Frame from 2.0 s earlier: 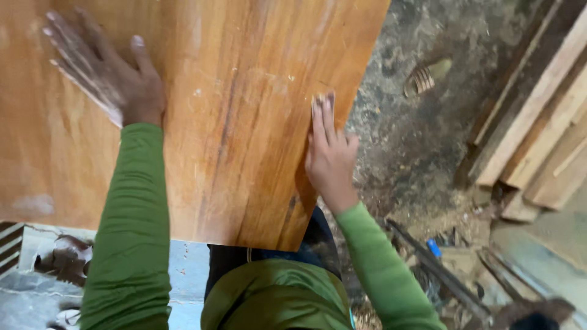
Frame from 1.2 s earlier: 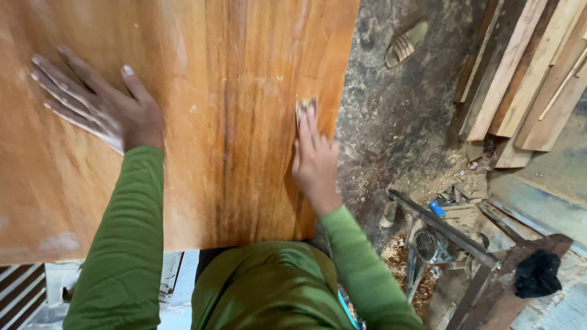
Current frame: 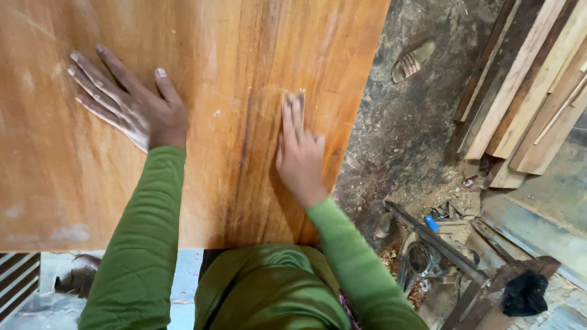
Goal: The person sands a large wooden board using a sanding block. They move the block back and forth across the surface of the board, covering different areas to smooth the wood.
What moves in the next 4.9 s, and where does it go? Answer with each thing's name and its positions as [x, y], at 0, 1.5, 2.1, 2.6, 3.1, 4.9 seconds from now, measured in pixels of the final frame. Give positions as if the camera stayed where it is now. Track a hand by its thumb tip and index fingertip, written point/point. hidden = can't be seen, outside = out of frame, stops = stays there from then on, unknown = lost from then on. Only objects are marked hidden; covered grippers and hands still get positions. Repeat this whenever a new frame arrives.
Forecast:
small brown sanding block: [293, 104] [268, 108] [242, 99] [220, 95] [214, 117] [580, 76]
left hand: [159, 72]/[95, 47] [156, 68]/[91, 43] [157, 68]/[91, 45] [154, 67]/[88, 45] [154, 65]/[87, 43] [318, 80]/[288, 70]
right hand: [285, 138]/[290, 106] [266, 135]/[268, 101] [241, 135]/[238, 92] [228, 146]/[218, 101] [226, 154]/[208, 113] [582, 90]/[580, 76]

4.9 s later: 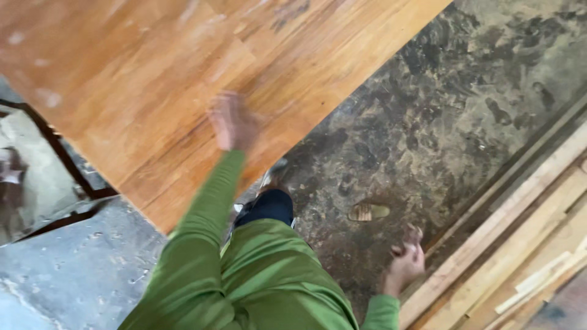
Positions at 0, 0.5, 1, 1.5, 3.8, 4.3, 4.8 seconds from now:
small brown sanding block: [412, 237] [428, 145] [513, 109] [564, 45] outside outside outside
left hand: [248, 111]/[232, 88] [300, 23]/outside outside outside unknown
right hand: [410, 246]/[413, 237] [436, 147]/[436, 142] [514, 115]/[512, 112] [567, 49]/[564, 48] outside outside outside

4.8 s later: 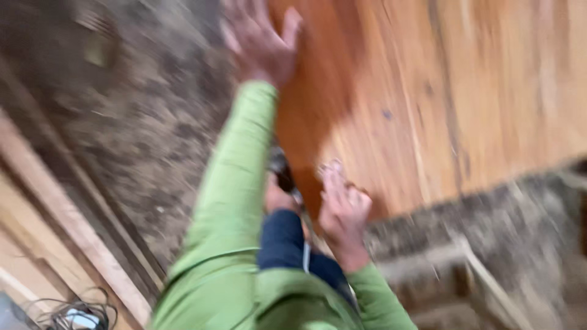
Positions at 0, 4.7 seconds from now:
small brown sanding block: [330, 171] [427, 217]
left hand: [292, 12]/outside [309, 65]/[295, 62]
right hand: [324, 195]/[330, 169] [424, 235]/[441, 213]

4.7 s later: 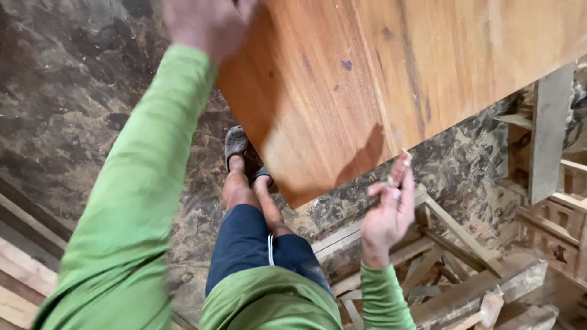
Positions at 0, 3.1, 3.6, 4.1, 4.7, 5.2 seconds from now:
small brown sanding block: [400, 167] [255, 130] [265, 141] [273, 133] [464, 76] [455, 45]
right hand: [399, 186]/[412, 160] [264, 161]/[259, 132] [270, 165]/[266, 135] [268, 170]/[276, 133] [459, 95]/[480, 67] [450, 70]/[468, 43]

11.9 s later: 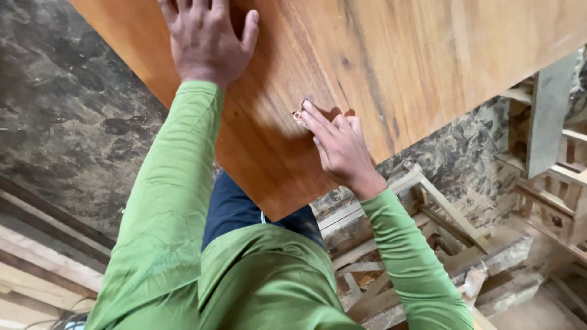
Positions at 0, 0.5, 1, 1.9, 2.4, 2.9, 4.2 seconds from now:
small brown sanding block: [305, 116] [298, 110] [300, 104] [308, 108] [310, 101] [303, 103] [302, 108]
right hand: [314, 130]/[300, 104] [305, 133]/[298, 103] [294, 131]/[303, 100] [304, 130]/[311, 100] [307, 130]/[313, 101] [301, 128]/[308, 96] [300, 127]/[307, 96]

